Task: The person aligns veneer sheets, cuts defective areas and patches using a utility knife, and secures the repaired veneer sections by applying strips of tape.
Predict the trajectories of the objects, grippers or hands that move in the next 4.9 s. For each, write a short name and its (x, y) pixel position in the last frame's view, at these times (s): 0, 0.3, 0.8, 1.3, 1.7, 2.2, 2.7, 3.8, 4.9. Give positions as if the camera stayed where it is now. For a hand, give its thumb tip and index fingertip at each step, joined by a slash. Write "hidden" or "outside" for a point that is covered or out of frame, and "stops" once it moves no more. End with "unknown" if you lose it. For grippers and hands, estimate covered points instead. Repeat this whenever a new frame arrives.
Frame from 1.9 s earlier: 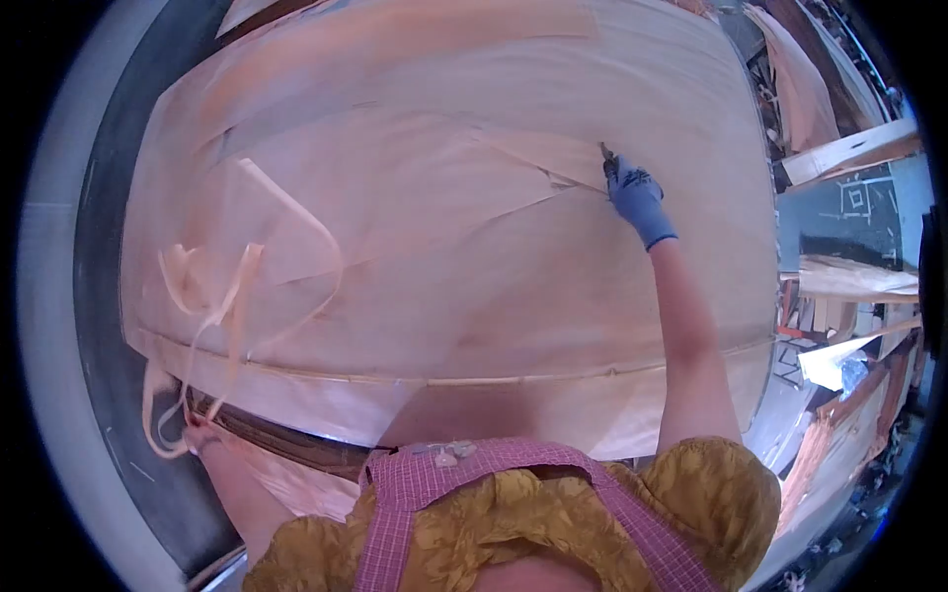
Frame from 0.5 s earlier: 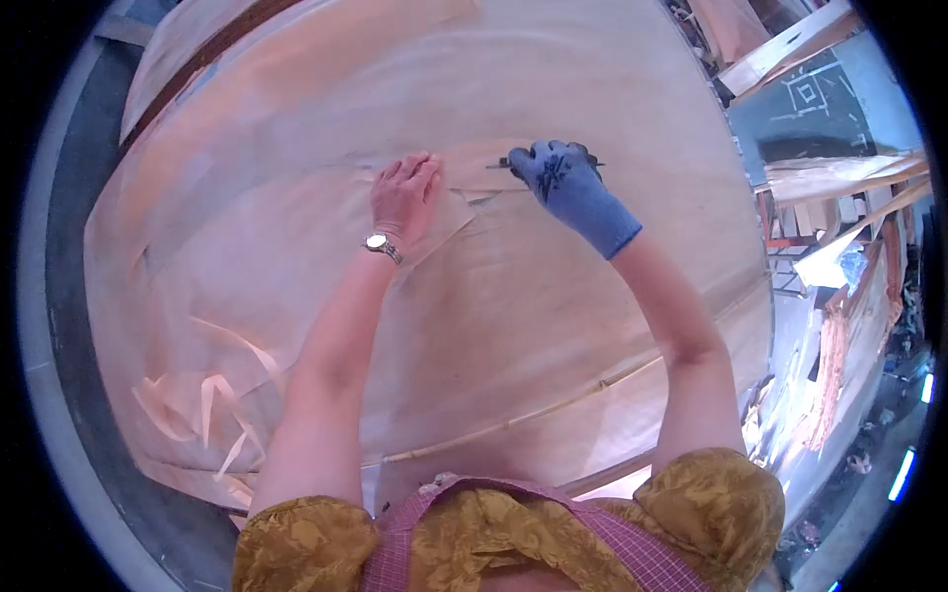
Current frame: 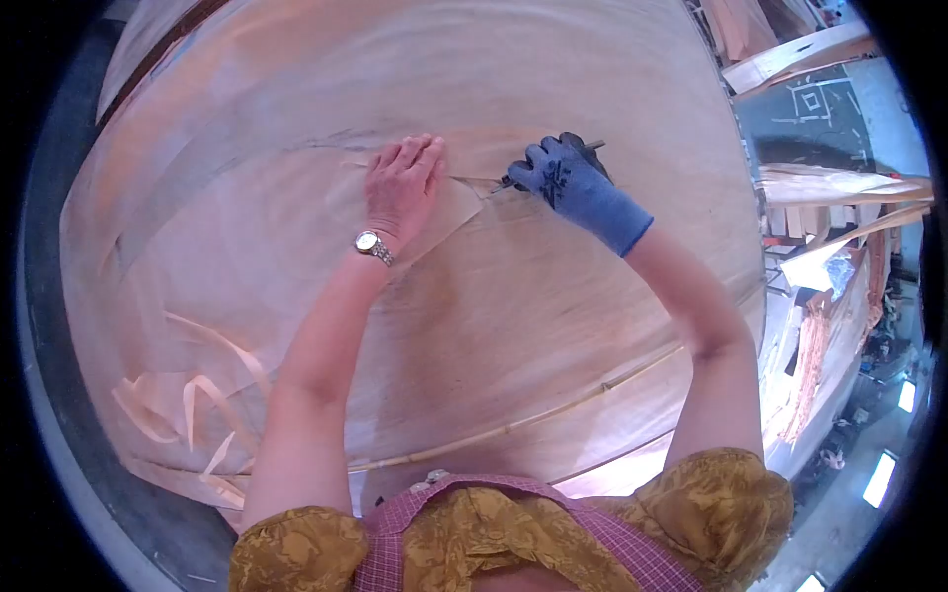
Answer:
utility knife: (545, 167) (537, 147) (537, 163) (531, 156) (526, 155) (527, 153) (553, 163) (534, 148) (556, 323)
right hand: (535, 179)/(526, 176) (527, 166)/(517, 167) (516, 177)/(513, 171) (518, 168)/(510, 163) (513, 170)/(505, 166) (512, 167)/(504, 162) (536, 171)/(532, 165) (521, 167)/(509, 166) (545, 324)/(553, 311)

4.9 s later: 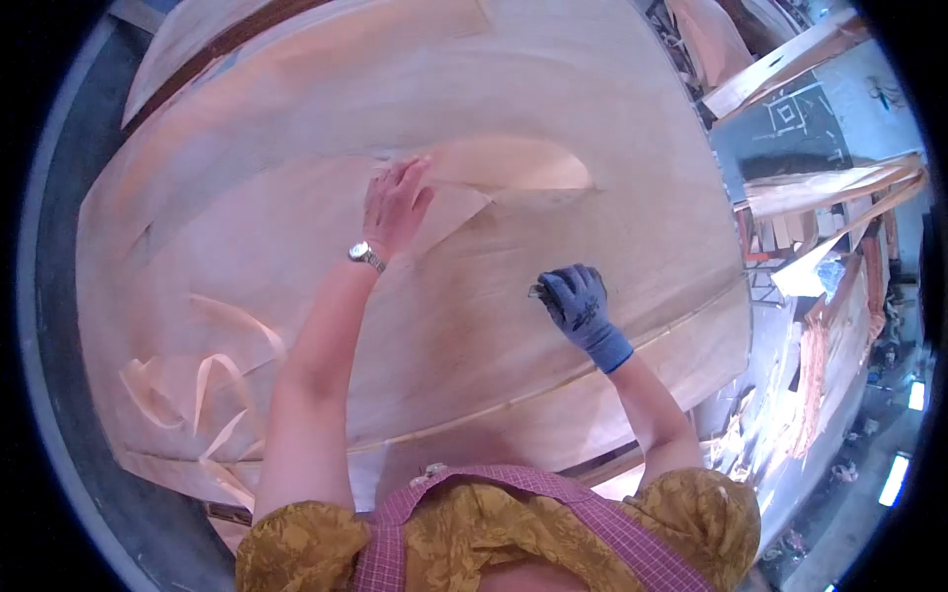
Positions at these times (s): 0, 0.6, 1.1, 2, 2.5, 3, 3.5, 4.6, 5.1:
utility knife: (548, 290) (559, 168) (554, 148) (536, 151) (610, 99) (661, 160) (695, 173) (587, 103) (561, 122)
leaf-shaped veneer patch: (496, 161) (494, 174) (486, 158) (504, 122) (576, 106) (662, 179) (680, 199) (570, 139) (519, 163)
dark-streaked veneer scrap: hidden hidden hidden hidden (595, 74) (657, 138) (662, 147) hidden (527, 131)
left hand: (428, 192)/(427, 159) (473, 217)/(462, 182) stops
right hand: (539, 292)/(545, 279) (550, 184)/(562, 168) (550, 167)/(559, 160) (540, 157)/(544, 148) (608, 98)/(596, 93) (651, 162)/(673, 151) (680, 177)/(694, 179) (581, 127)/(576, 126) (554, 137)/(567, 133)

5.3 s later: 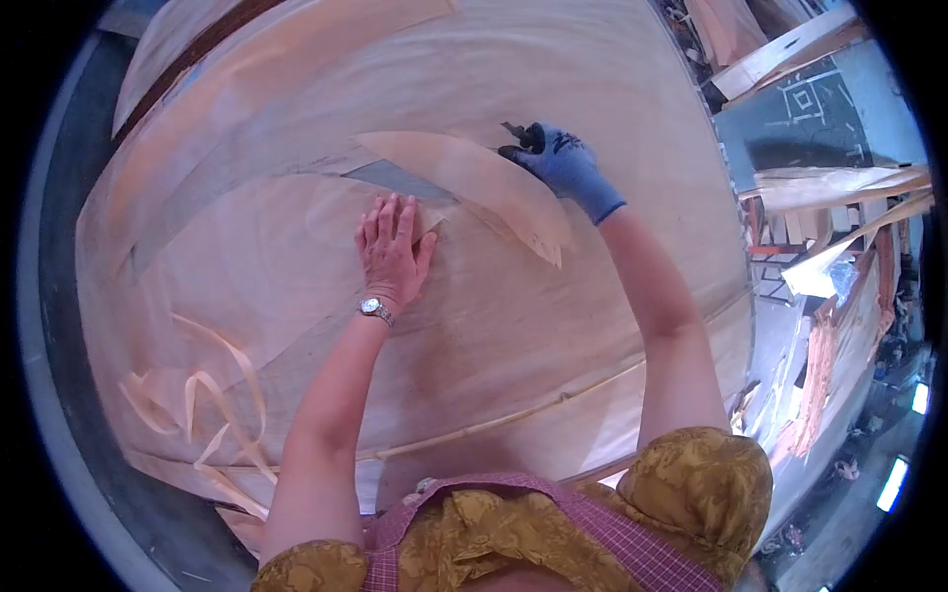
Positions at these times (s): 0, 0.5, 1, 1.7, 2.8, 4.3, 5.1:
utility knife: (518, 133) (514, 168) (553, 162) (514, 255) (573, 188) (507, 134) (506, 146)
leaf-shaped veneer patch: (474, 178) (458, 194) (435, 214) (421, 199) (450, 205) (452, 172) (451, 175)
dark-streaked veneer scrap: (480, 142) (475, 166) (538, 201) hidden hidden hidden hidden
small triangular veneer offcut: (504, 215) (504, 215) (504, 215) (504, 215) (526, 200) (476, 378) (476, 378)
right hand: (505, 152)/(528, 147) (494, 195)/(515, 165) (536, 180)/(539, 173) (499, 261)/(506, 236) (547, 207)/(547, 212) (502, 157)/(513, 152) (506, 155)/(514, 148)

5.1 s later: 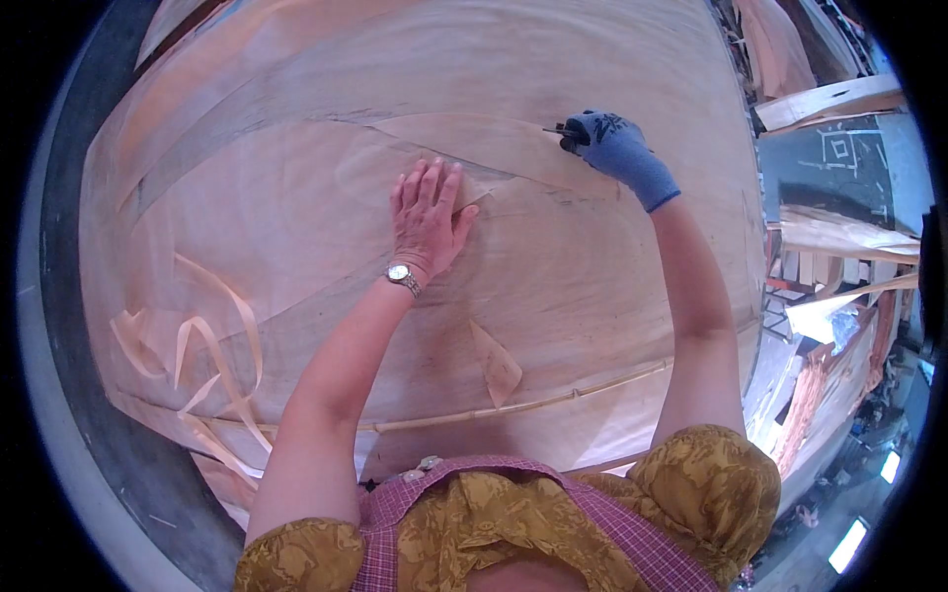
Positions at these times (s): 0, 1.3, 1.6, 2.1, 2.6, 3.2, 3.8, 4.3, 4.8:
utility knife: (566, 132) (571, 124) (567, 124) (565, 123) (560, 126) (560, 123) (578, 112) (579, 129) (585, 132)
right hand: (565, 141)/(572, 136) (564, 144)/(569, 148) (558, 142)/(565, 140) (559, 146)/(562, 140) (553, 143)/(560, 138) (554, 139)/(561, 136) (561, 131)/(574, 123) (568, 158)/(584, 128) (573, 159)/(585, 130)

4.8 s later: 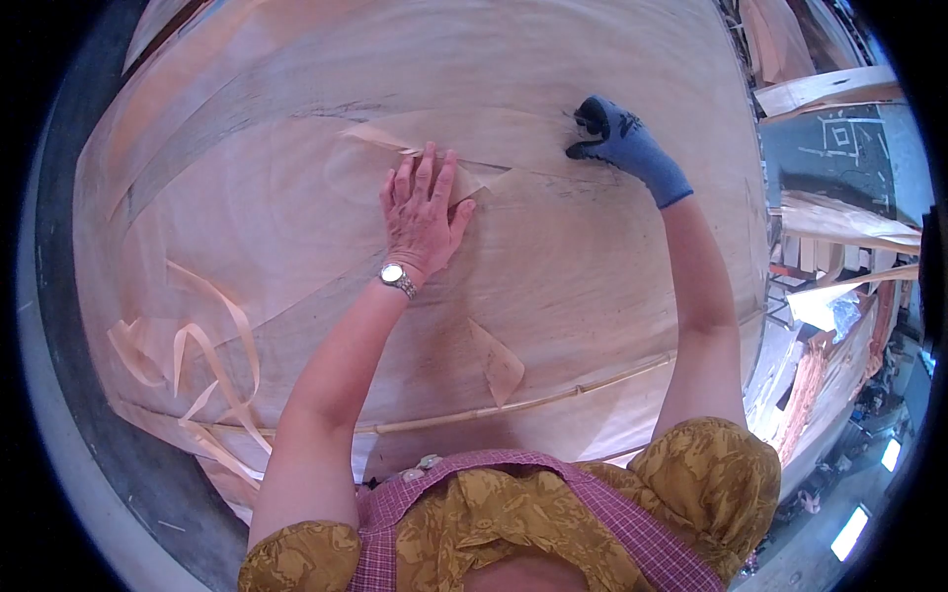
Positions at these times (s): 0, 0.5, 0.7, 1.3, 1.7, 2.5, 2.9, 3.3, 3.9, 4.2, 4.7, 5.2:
utility knife: (584, 120) (521, 156) (517, 162) (558, 179) (559, 176) (547, 171) stops
small triangular veneer offcut: (499, 364) (499, 364) (499, 364) (499, 364) (499, 364) (499, 364) (535, 312) (669, 359) (752, 221) (727, 207) (748, 198) hidden
right hand: (572, 149)/(584, 118) (524, 169)/(534, 146) (512, 173)/(529, 148) (522, 180)/(534, 176) (526, 181)/(536, 175) (530, 435)/(538, 422) (567, 507)/(577, 499) (701, 492)/(708, 482) (798, 391)/(800, 382) (811, 342)/(810, 332) (825, 228)/(822, 220) (815, 103)/(810, 95)

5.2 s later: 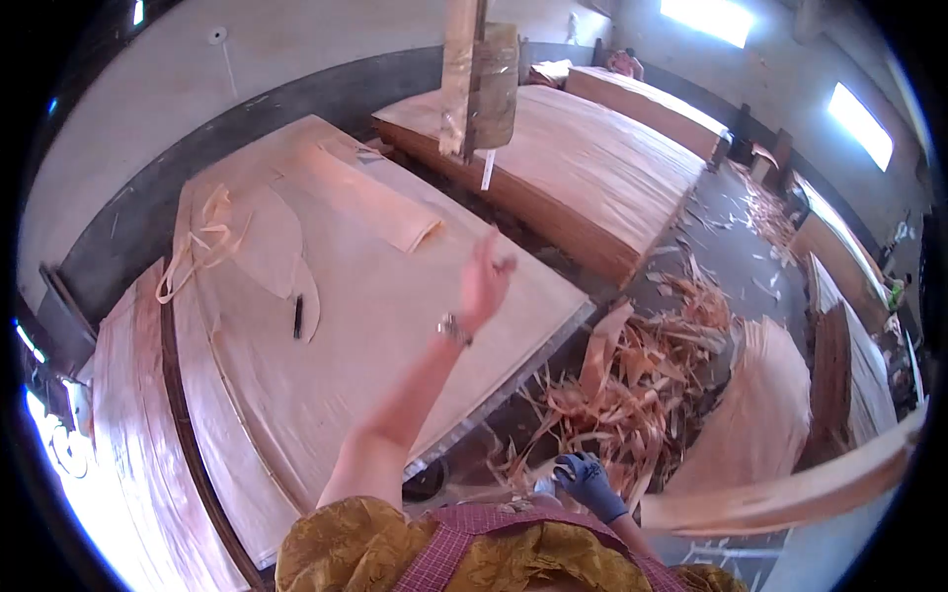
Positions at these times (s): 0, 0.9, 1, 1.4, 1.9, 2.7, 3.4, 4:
white tape strip: (487, 170) (496, 207) (501, 212) (512, 280) (524, 338) (542, 244) (441, 340) (378, 347)
hanging tape dispenser: (483, 89) (442, 126) (434, 131) (439, 112) (476, 106) (476, 106) (476, 106) hidden
left hand: (510, 260)/(499, 237) (531, 238)/(541, 243) (528, 251)/(538, 257) (527, 360)/(535, 367) (524, 458)/(509, 444) (550, 242)/(548, 232) (393, 315)/(395, 324) (299, 336)/(294, 343)
right hand: (558, 474)/(559, 463) (528, 121)/(512, 142) (519, 131)/(505, 157) (517, 126)/(513, 141) (540, 203)/(530, 206) (548, 253)/(543, 261) (398, 323)/(394, 302) (329, 328)/(332, 333)

